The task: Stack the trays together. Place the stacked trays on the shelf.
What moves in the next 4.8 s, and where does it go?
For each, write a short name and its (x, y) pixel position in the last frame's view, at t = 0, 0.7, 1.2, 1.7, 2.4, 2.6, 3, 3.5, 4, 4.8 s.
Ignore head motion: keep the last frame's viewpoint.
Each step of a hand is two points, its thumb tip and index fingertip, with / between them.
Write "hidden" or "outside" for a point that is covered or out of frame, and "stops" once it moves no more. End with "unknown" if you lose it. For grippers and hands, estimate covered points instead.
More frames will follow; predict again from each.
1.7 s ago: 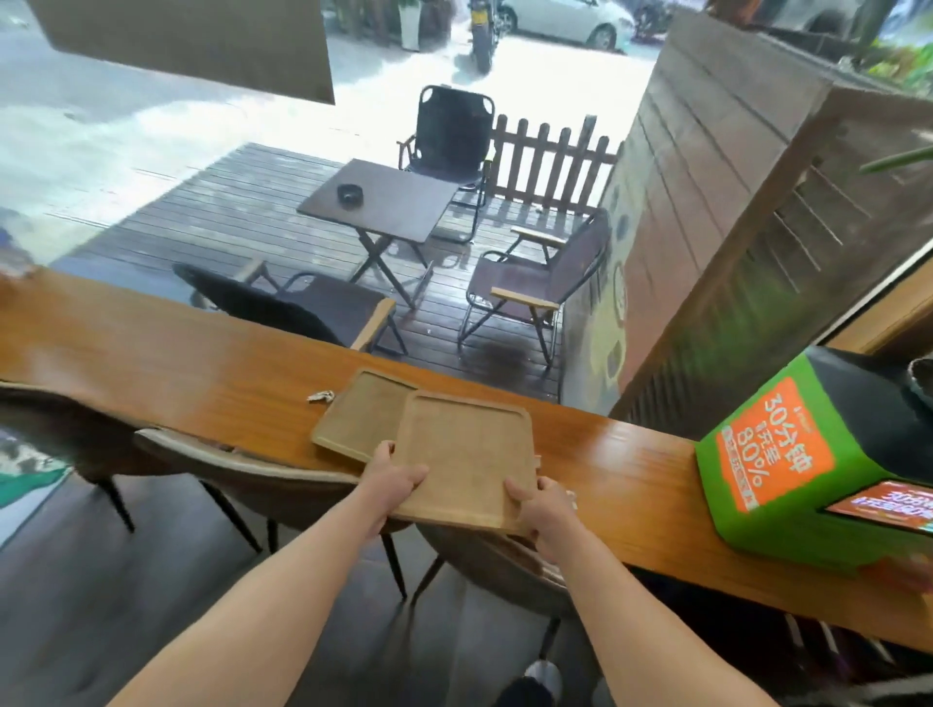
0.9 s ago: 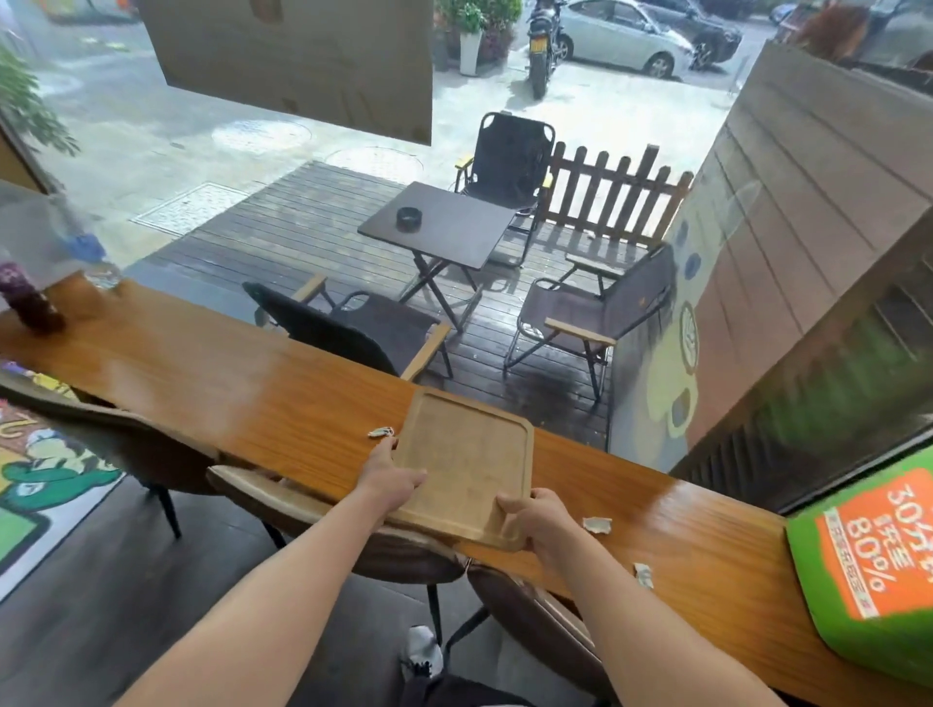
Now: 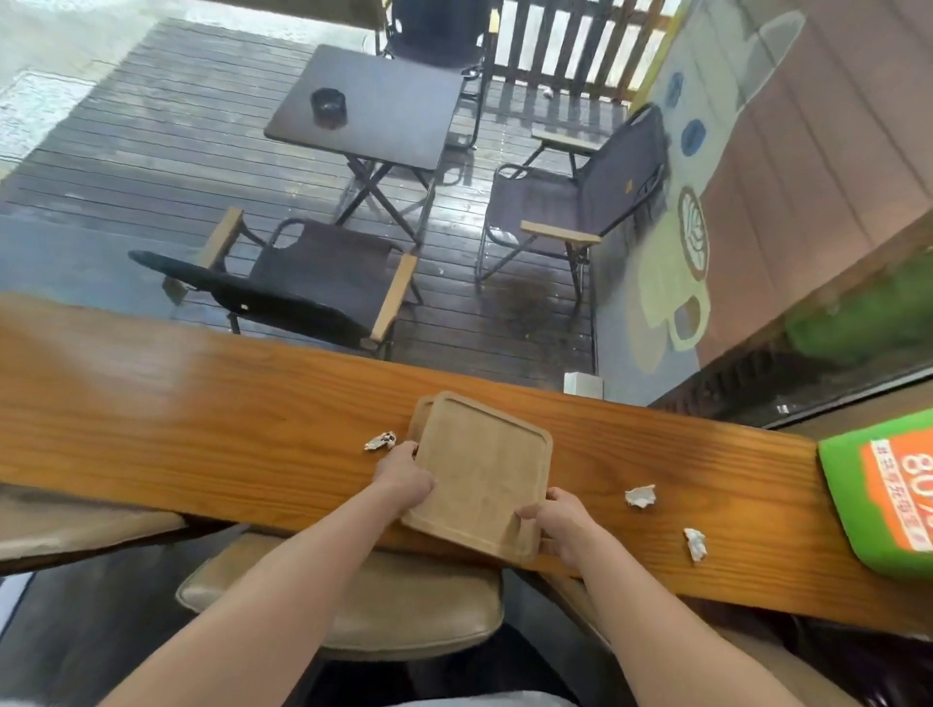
stack of square wooden trays: (480, 474) (464, 462) (463, 464) (465, 464) (482, 458) (500, 436) (539, 456) (585, 617) outside outside
single square wooden tray: (424, 423) hidden hidden hidden hidden hidden hidden outside outside outside
left hand: (428, 479)/(417, 445) (406, 459)/(405, 460) (400, 459)/(410, 455) (401, 463)/(404, 466) (445, 426)/(431, 440) (475, 388)/(452, 411) (520, 398)/(488, 420) (576, 539)/(526, 529) outside outside
right hand: (519, 515)/(526, 500) (499, 481)/(506, 476) (500, 481)/(504, 475) (495, 484)/(526, 483) (508, 463)/(516, 476) (531, 445)/(531, 452) (596, 443)/(596, 474) (659, 635)/(651, 656) outside unknown

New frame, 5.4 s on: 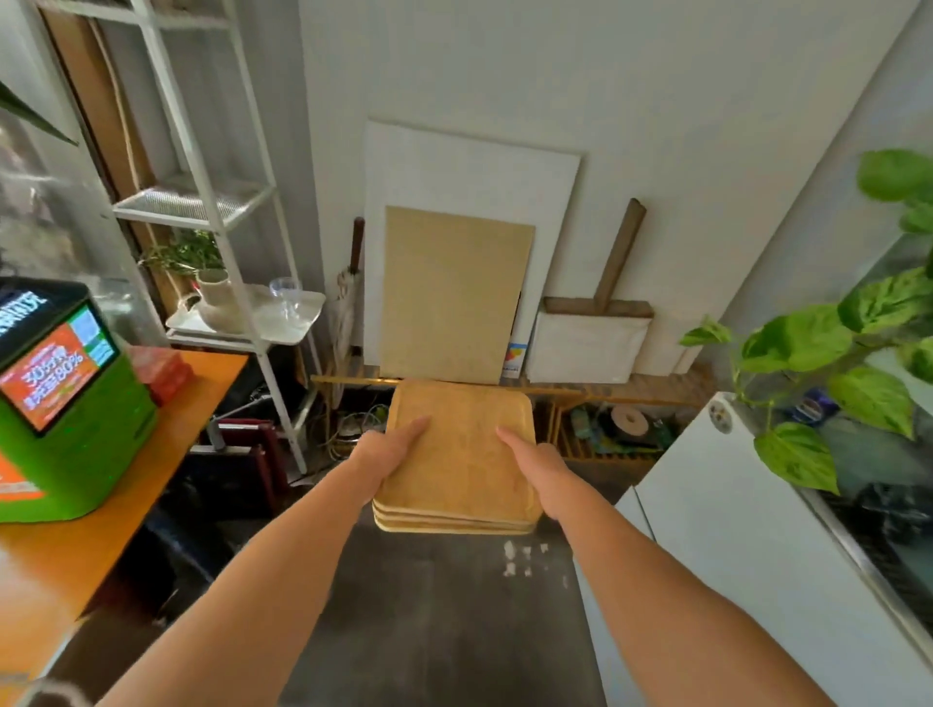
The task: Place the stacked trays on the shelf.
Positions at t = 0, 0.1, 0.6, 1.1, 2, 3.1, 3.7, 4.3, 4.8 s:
stack of square wooden trays: (459, 455) (446, 427) (410, 370) (439, 300) (355, 223) (231, 170) (210, 175) (212, 169) (229, 160)
single square wooden tray: (453, 528) (440, 498) (412, 430) (447, 345) (367, 258) (262, 192) (245, 195) (249, 188) (253, 176)
left hand: (428, 411)/(390, 440) (419, 389)/(385, 418) (382, 344)/(351, 373) (406, 284)/(380, 317) (328, 212)/(313, 241) (208, 182)/(199, 204) (196, 191)/(183, 204) (216, 199)/(209, 210) (253, 232)/(259, 241)
right hand: (496, 421)/(518, 449) (484, 399)/(504, 428) (441, 350)/(466, 372) (454, 284)/(465, 307) (363, 211)/(376, 235) (222, 163)/(236, 175) (212, 178)/(213, 181) (234, 181)/(235, 182) (253, 238)/(256, 237)

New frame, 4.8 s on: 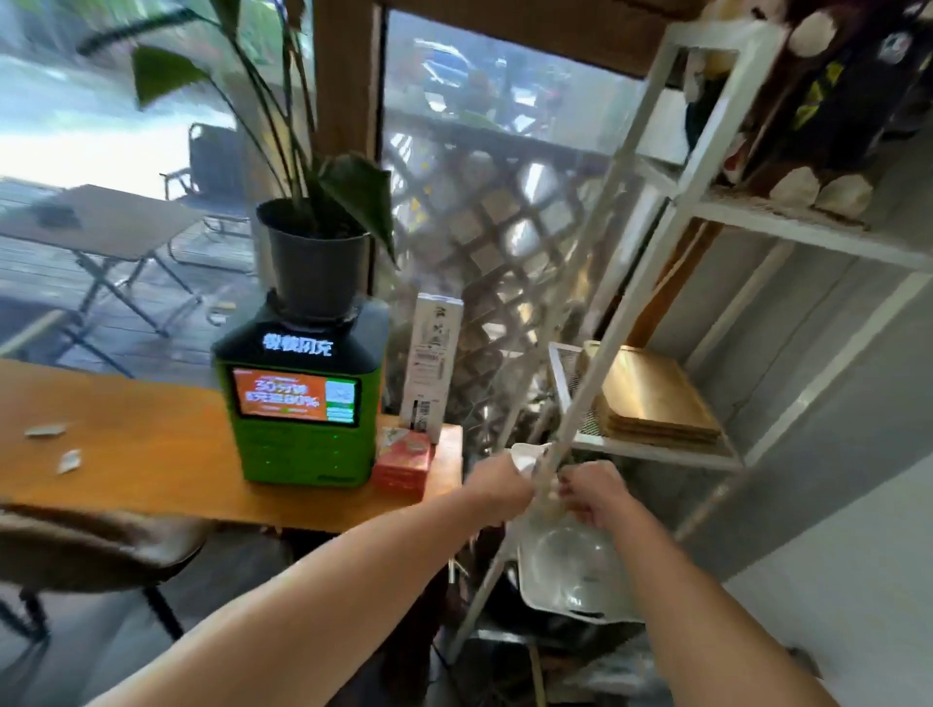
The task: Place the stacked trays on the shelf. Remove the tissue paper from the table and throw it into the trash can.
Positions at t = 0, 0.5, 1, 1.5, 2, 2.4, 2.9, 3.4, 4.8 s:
left hand: (530, 480)/(523, 494) outside outside outside (27, 407)/(28, 402) (51, 420)/(58, 420) outside outside outside
right hand: (558, 481)/(556, 485) (132, 553)/(146, 562) outside (13, 447)/(30, 452) (51, 443)/(79, 444) (63, 451)/(71, 450) (41, 433)/(43, 432) outside outside

